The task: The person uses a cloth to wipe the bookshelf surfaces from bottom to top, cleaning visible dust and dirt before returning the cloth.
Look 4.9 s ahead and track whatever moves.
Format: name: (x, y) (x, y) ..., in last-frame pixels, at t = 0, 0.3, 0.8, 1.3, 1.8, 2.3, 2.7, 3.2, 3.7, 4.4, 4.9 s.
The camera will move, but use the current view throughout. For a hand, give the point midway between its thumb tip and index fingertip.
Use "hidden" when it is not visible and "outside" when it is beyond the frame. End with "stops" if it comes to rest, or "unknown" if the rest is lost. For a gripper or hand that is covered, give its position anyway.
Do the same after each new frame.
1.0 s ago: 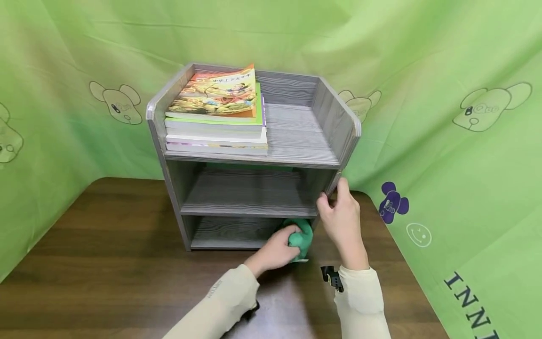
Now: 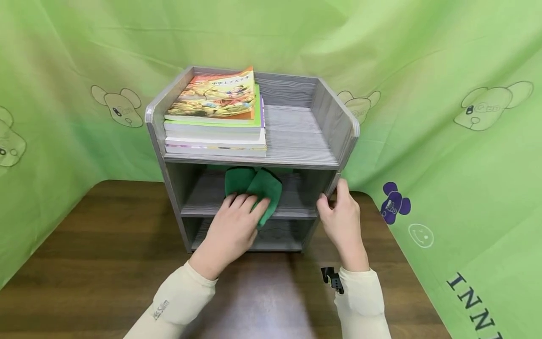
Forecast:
green cleaning cloth: (254, 189) (254, 189) (229, 184) (226, 182) (220, 181) (220, 181) (218, 181) (218, 183) (222, 178) (232, 178) (240, 180)
left hand: (266, 213) (271, 214) (246, 202) (236, 197) (224, 195) (224, 202) (220, 199) (217, 206) (224, 192) (236, 199) (247, 201)

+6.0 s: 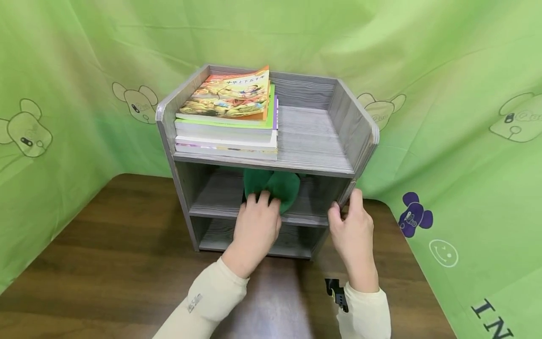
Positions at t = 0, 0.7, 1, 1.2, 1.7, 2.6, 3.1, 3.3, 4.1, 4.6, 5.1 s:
green cleaning cloth: (272, 186) (285, 186) (291, 191) (296, 188) (301, 192) (305, 186) (305, 189) (304, 192) (321, 194) (324, 195) (328, 193)
left hand: (281, 211) (295, 206) (300, 215) (309, 210) (318, 216) (321, 205) (324, 213) (327, 219) (335, 202) (341, 205) (345, 197)

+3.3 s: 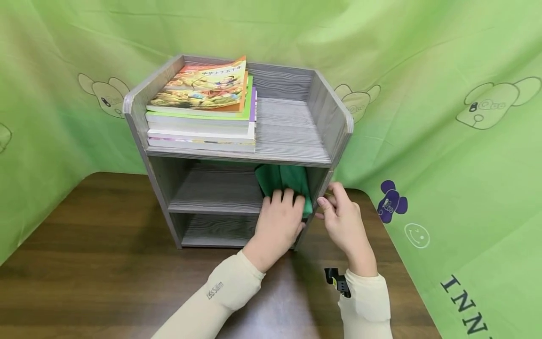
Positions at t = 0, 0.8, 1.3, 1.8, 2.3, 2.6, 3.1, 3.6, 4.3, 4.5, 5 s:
green cleaning cloth: (285, 185) (301, 185) (304, 186) (307, 184) (310, 180) (312, 183) (308, 185) (306, 184) (304, 188) (303, 182) (303, 183)
left hand: (307, 210) (314, 193) (320, 195) (323, 187) (324, 180) (324, 181) (324, 189) (321, 188) (322, 200) (318, 185) (318, 190)

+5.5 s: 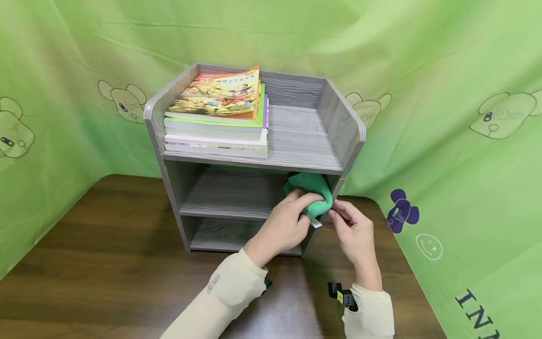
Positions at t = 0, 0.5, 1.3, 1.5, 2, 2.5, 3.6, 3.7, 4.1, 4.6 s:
green cleaning cloth: (311, 192) (284, 190) (276, 194) (275, 192) (277, 195) (277, 199) (268, 203) (265, 200) (271, 198) hidden
left hand: (321, 208) (298, 217) (165, 169) (171, 171) (168, 169) stops
right hand: (335, 210) (335, 209) (280, 209) (275, 207) (308, 193) (301, 200) unknown

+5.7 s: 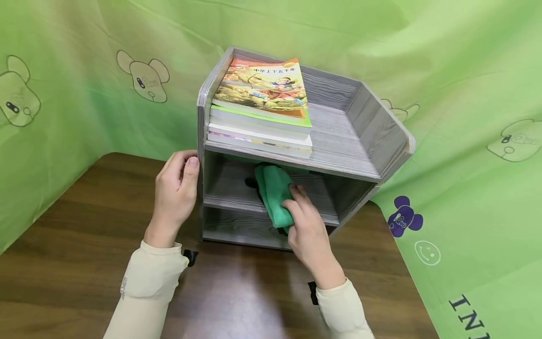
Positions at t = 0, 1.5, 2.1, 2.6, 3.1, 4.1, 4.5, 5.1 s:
green cleaning cloth: (274, 194) (263, 183) (223, 177) (221, 181) (219, 181) (219, 181) (218, 174) (217, 174)
left hand: (200, 156) (207, 162) (206, 165) stops
right hand: (300, 211) (269, 196) (219, 182) (216, 196) (214, 194) (213, 191) (216, 178) (215, 180)

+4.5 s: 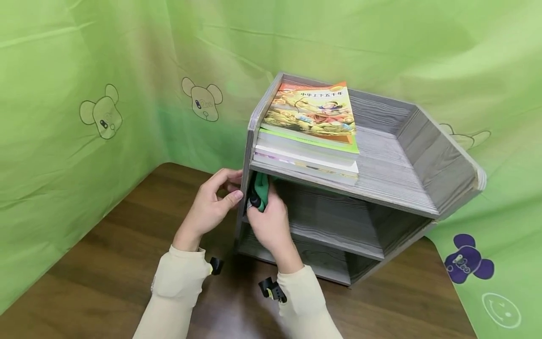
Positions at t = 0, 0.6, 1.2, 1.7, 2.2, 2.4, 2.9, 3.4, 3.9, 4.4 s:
green cleaning cloth: (259, 190) (259, 191) (257, 193) (255, 194) (255, 196) (260, 189) (260, 188) (256, 189) (261, 188) (276, 195)
right hand: (258, 194) (256, 196) (255, 195) (254, 193) (257, 194) (258, 191) (261, 191) (258, 191) (263, 190) (283, 191)

